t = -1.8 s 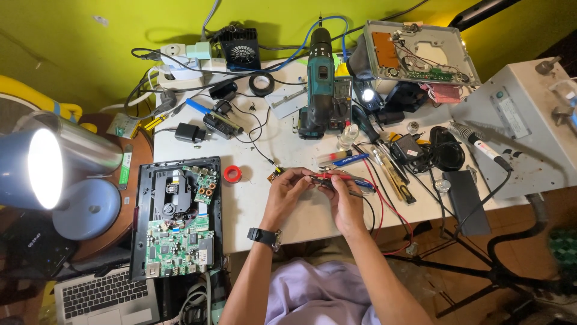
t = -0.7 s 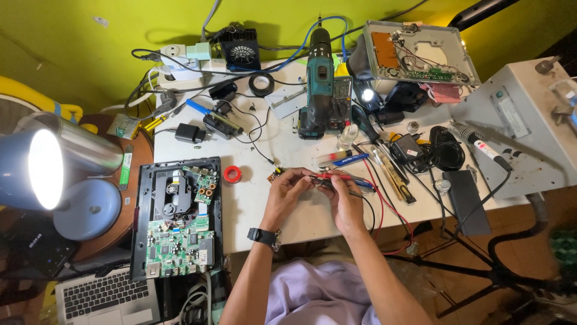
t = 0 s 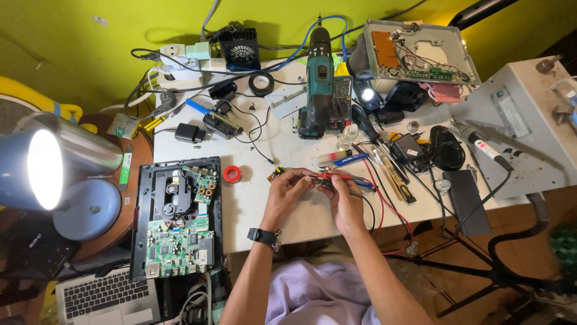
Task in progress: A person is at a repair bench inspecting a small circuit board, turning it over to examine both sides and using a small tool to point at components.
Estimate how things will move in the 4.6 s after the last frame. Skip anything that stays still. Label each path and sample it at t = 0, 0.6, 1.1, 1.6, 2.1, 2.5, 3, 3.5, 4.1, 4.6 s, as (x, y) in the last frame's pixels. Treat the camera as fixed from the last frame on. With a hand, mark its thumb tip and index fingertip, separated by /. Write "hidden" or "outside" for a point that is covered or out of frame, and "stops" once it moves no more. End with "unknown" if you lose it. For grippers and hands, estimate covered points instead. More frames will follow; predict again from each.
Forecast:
red and black multimeter probes: (339, 181) (342, 182) (342, 181) (370, 164) (379, 160) stops
tiny electronic component with wire leads: (310, 176) (306, 174) (306, 174) (307, 174) (285, 177) (290, 191) (308, 183) stops
left hand: (308, 179)/(311, 174) (306, 177)/(303, 169) (308, 178)/(303, 171) (304, 177)/(304, 170) (285, 180)/(281, 176) (296, 198)/(292, 196) (292, 182)/(275, 166) (287, 183)/(282, 168) (282, 183)/(276, 166) (274, 183)/(277, 170)
right hand: (335, 177)/(332, 173) (336, 177)/(333, 172) (335, 178)/(332, 172) (381, 163)/(373, 161) (371, 166)/(363, 163) (294, 193)/(293, 189) (312, 183)/(312, 178) stops

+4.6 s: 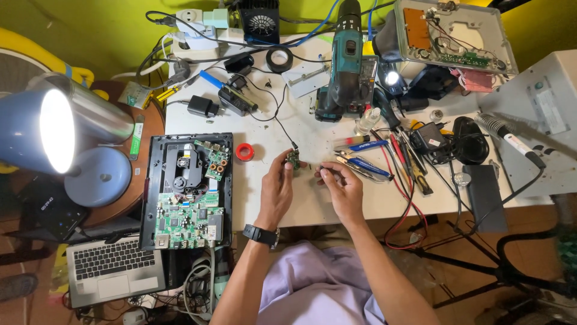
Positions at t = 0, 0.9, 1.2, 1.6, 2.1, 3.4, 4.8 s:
small circuit board with yellow transformer and black wire: (293, 159) (296, 156) (302, 162) (306, 163) (306, 167) (305, 159) (306, 165)
left hand: (287, 166)/(291, 152) (297, 165)/(293, 149) (305, 171)/(298, 153) (305, 172)/(301, 155) (298, 172)/(301, 170) (299, 167)/(294, 155) (298, 176)/(301, 173)

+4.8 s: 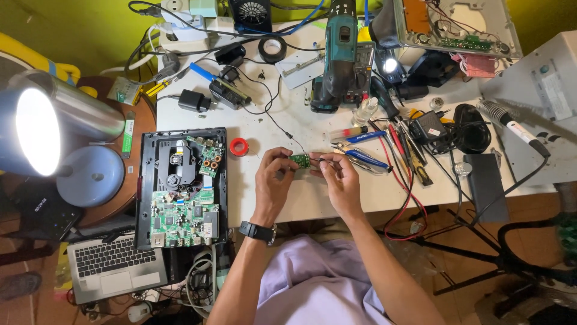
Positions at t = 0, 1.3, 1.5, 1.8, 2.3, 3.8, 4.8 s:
small circuit board with yellow transformer and black wire: (300, 161) (298, 161) (299, 160) (298, 160) (297, 157) (290, 153) (287, 154)
tiny electronic component with wire leads: (319, 160) (314, 161) (314, 160) (312, 162) (314, 160) (303, 156) (303, 155)
left hand: (293, 171)/(296, 167) (298, 172)/(296, 150) (299, 172)/(298, 147) (298, 167)/(296, 144) (299, 167)/(294, 147) (282, 158)/(285, 148) (280, 160)/(282, 148)
right hand: (322, 163)/(321, 157) (321, 164)/(320, 158) (319, 163)/(318, 158) (313, 161)/(312, 155) (316, 162)/(314, 157) (305, 160)/(307, 155) (306, 155)/(309, 153)

